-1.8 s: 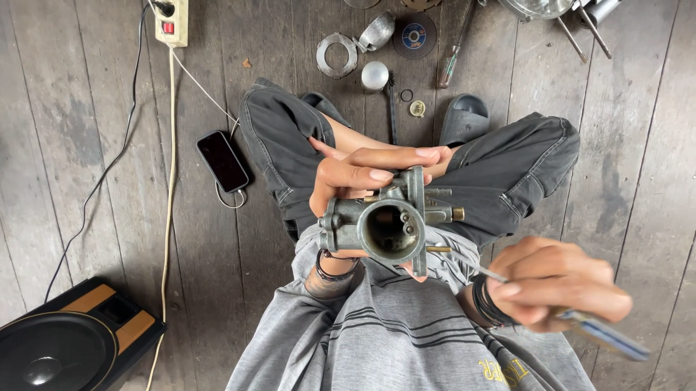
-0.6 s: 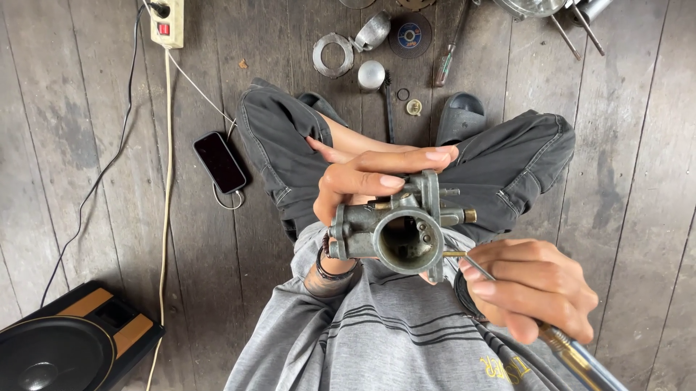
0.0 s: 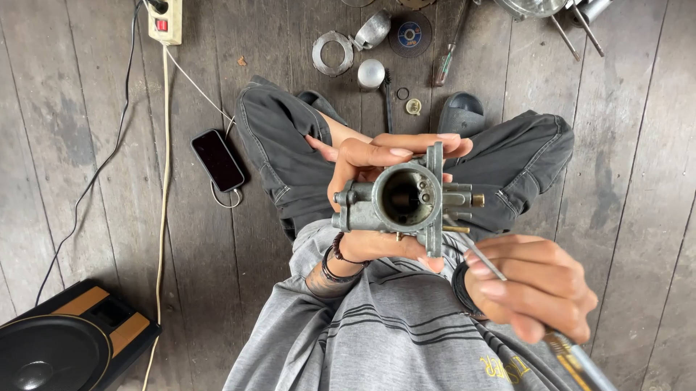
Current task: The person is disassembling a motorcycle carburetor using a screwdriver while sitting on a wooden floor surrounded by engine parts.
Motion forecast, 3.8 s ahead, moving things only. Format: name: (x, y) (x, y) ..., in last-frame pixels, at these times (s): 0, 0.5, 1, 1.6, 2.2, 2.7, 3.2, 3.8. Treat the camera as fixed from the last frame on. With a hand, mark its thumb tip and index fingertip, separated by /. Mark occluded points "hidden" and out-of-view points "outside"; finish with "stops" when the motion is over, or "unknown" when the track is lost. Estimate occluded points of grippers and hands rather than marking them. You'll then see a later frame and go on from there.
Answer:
gray metal carburetor: (406, 202) (407, 184) (408, 178) (422, 198) (417, 197) (415, 198) (415, 206) (420, 214)
screwdriver with clear blue and yellow handle: (536, 315) (526, 298) (547, 297) (547, 316) (505, 328) (497, 323) (507, 323) (589, 308)
left hand: (425, 255)/(399, 156) (439, 257)/(403, 154) (431, 255)/(414, 146) (448, 270)/(419, 157) (449, 268)/(414, 160) (445, 262)/(410, 164) (449, 277)/(413, 168) (449, 284)/(417, 173)
right hand: (535, 339)/(501, 288) (511, 306)/(487, 263) (536, 309)/(515, 264) (545, 348)/(518, 285) (476, 341)/(475, 290) (469, 336)/(477, 287) (486, 332)/(485, 288) (573, 320)/(556, 282)

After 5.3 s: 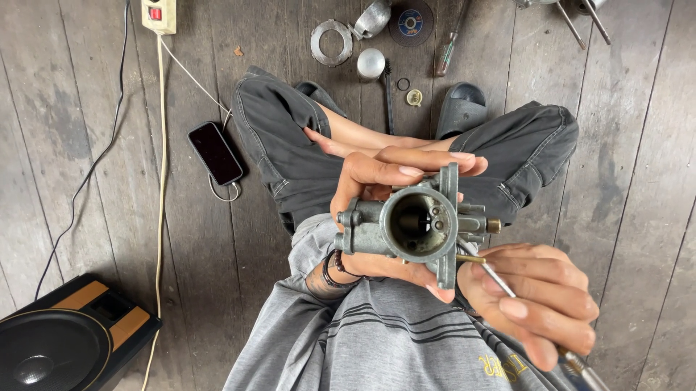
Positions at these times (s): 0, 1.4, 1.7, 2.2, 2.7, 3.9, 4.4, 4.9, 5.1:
gray metal carburetor: (415, 225) (431, 250) (434, 250) (421, 248) (402, 220) (405, 213) stops
screwdriver with clear blue and yellow handle: (548, 336) (555, 340) (558, 342) (567, 332) (534, 322) (527, 329) (516, 326) (524, 327) (539, 316)
left hand: (439, 294)/(409, 177) (406, 234)/(426, 209) (436, 254)/(431, 210) (389, 247)/(419, 209) (411, 293)/(408, 171) (420, 290)/(406, 165) (427, 285)/(409, 164) (433, 275)/(403, 165) (439, 278)/(404, 165)
right hand: (544, 369)/(524, 304) (554, 370)/(510, 302) (560, 371)/(516, 301) (576, 374)/(530, 306) (528, 352)/(491, 295) (520, 349)/(489, 298) (496, 335)/(476, 290) (526, 356)/(495, 298) (545, 345)/(520, 289)

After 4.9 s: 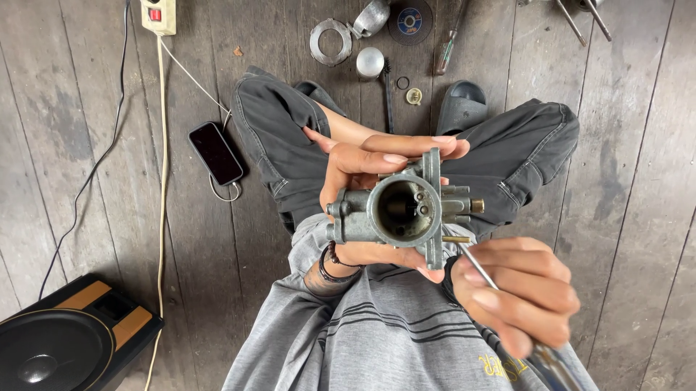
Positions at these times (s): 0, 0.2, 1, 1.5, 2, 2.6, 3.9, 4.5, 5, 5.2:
gray metal carburetor: (403, 212) (406, 211) (405, 213) (406, 217) (409, 232) (423, 243) (374, 143) (393, 177) (393, 177) (402, 176)
screwdriver with clear blue and yellow handle: (522, 326) (537, 315) (554, 328) (538, 319) (564, 321) (552, 316) (601, 301) (564, 277) (531, 288) (516, 278)
left hand: (431, 274)/(398, 165) (436, 278)/(400, 164) (435, 279)/(400, 166) (436, 283)/(403, 170) (436, 294)/(405, 181) (385, 236)/(416, 206) (314, 127)/(415, 121) (367, 234)/(430, 149) (351, 223)/(419, 139) (370, 240)/(413, 139)
right hand: (524, 355)/(493, 297) (543, 344)/(519, 288) (570, 368)/(526, 307) (539, 351)/(512, 290) (572, 359)/(533, 293) (559, 357)/(508, 283) (611, 325)/(576, 277) (541, 267)/(539, 253) (497, 269)/(489, 241) (481, 244)/(482, 221)

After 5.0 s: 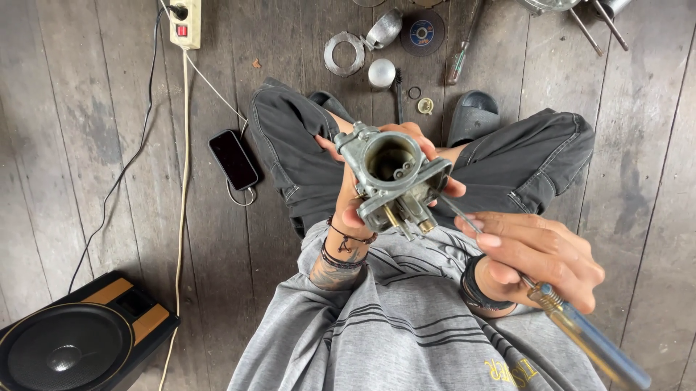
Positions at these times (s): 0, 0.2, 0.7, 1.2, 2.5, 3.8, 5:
gray metal carburetor: (397, 177) (406, 176) (400, 180) (411, 153) (398, 159) (393, 149) (414, 155)
screwdriver with clear blue and yellow handle: (533, 288) (518, 278) (541, 276) (525, 259) (539, 250) (546, 260) (535, 254)
left hand: (356, 221)/(422, 142) (373, 237)/(417, 142) (359, 217)/(394, 113) (349, 167)/(409, 102) (329, 169)/(414, 121) (324, 145)/(430, 134) (344, 163)/(421, 135)
right hand: (498, 268)/(492, 242) (483, 243)/(485, 223) (503, 262)/(497, 237) (487, 240)/(484, 221) (520, 241)/(495, 223) (538, 263)/(534, 226) (510, 247)/(505, 216)

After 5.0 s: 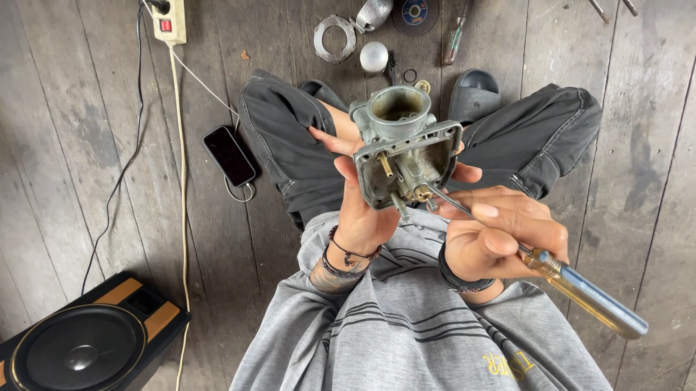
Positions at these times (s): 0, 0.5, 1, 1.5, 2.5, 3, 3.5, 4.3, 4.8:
gray metal carburetor: (406, 149) (404, 150) (407, 167) (387, 165) (390, 188) (394, 166) (405, 158) (398, 163) (391, 166)
screwdriver with clear blue and yellow handle: (530, 254) (544, 266) (530, 277) (509, 273) (500, 286) (521, 262) (555, 235) (509, 292) (497, 291)
left hand: (333, 160)/(412, 127) (325, 164)/(437, 127) (338, 191)/(390, 123) (334, 194)/(366, 114) (327, 229)/(391, 146) (322, 186)/(392, 117) (335, 183)/(390, 113) (373, 225)/(387, 133) (369, 233)/(383, 142)
right hand: (501, 248)/(498, 212) (522, 270)/(523, 225) (509, 269)/(519, 236) (475, 251)/(476, 230) (473, 272)/(466, 250) (495, 248)/(479, 233) (551, 236)/(525, 221) (499, 284)/(487, 254) (468, 274)/(466, 248)

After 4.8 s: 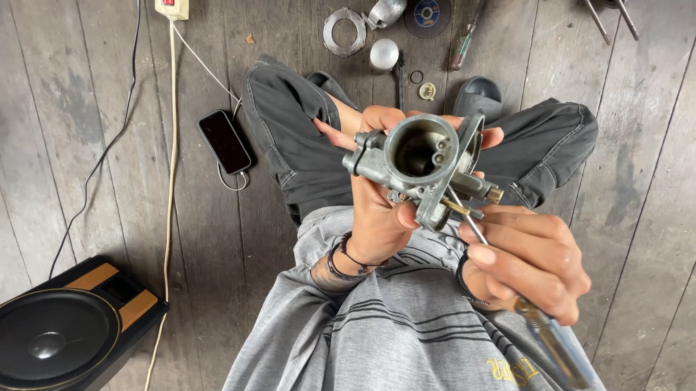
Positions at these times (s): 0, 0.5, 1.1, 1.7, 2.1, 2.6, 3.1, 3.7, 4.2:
screwdriver with clear blue and yellow handle: (518, 296) (504, 296) (498, 290) (509, 282) (520, 279) (524, 286) (518, 280) (513, 291) (524, 289)
left hand: (396, 231)/(411, 140) (395, 221)/(433, 125) (404, 224)/(417, 136) (412, 216)/(415, 137) (400, 227)/(420, 137) (401, 222)/(414, 137) (410, 218)/(422, 135) (405, 215)/(424, 132) (415, 228)/(426, 129)
right hand: (489, 278)/(486, 252) (466, 274)/(461, 253) (458, 261)/(456, 244) (483, 271)/(470, 240) (490, 267)/(477, 246) (491, 271)/(477, 254) (490, 269)/(474, 244) (480, 259)/(469, 242) (497, 279)/(506, 249)

